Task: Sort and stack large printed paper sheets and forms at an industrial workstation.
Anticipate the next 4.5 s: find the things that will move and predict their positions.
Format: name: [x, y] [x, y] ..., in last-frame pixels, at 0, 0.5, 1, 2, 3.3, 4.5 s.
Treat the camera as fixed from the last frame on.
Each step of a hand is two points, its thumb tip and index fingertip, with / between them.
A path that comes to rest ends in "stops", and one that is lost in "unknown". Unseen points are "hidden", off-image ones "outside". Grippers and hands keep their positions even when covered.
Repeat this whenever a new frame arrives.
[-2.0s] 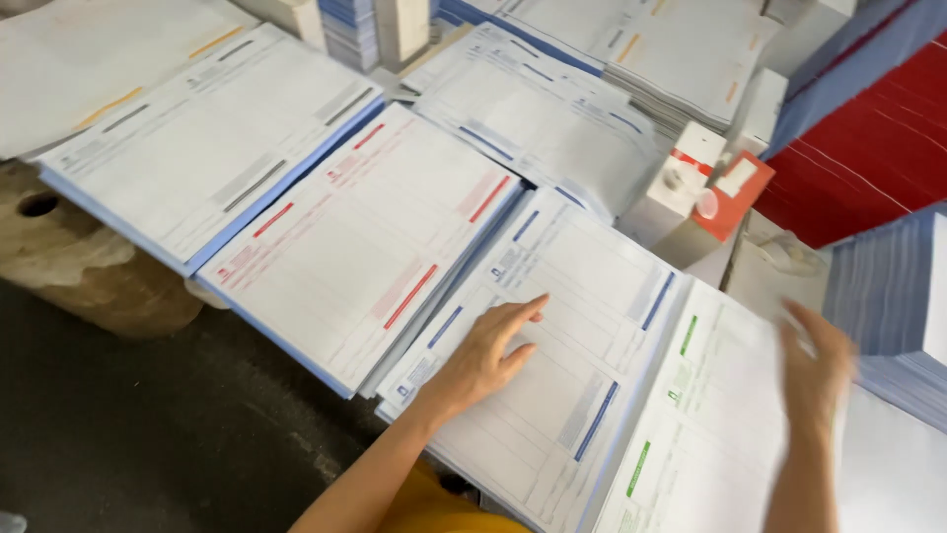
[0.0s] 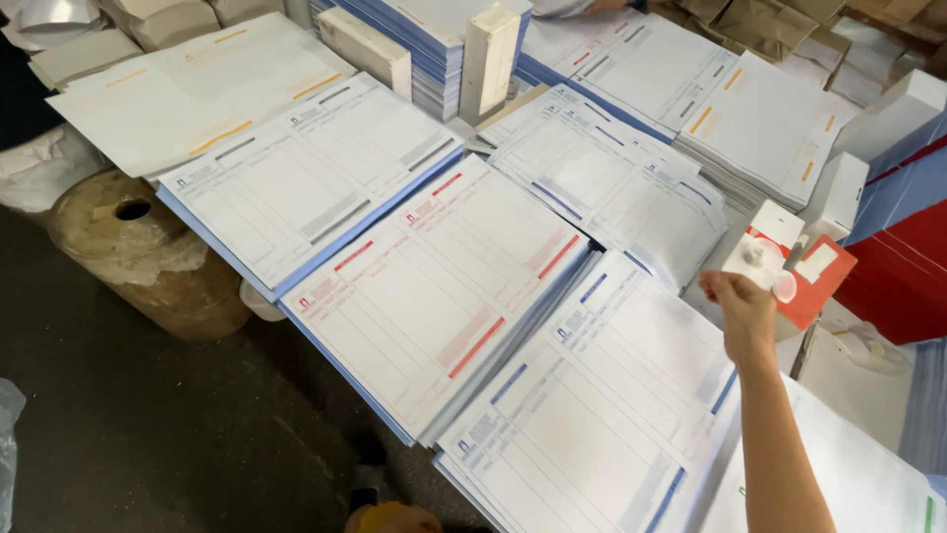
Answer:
white form sheet with orange print: [200, 89] [200, 89] [200, 89] [200, 89] [129, 50] [345, 162]
right hand: [715, 274]/[706, 274] [440, 205]/[443, 213] [222, 227]/[239, 232] [124, 209]/[129, 213] [147, 129]/[81, 94] [311, 221]/[320, 207]

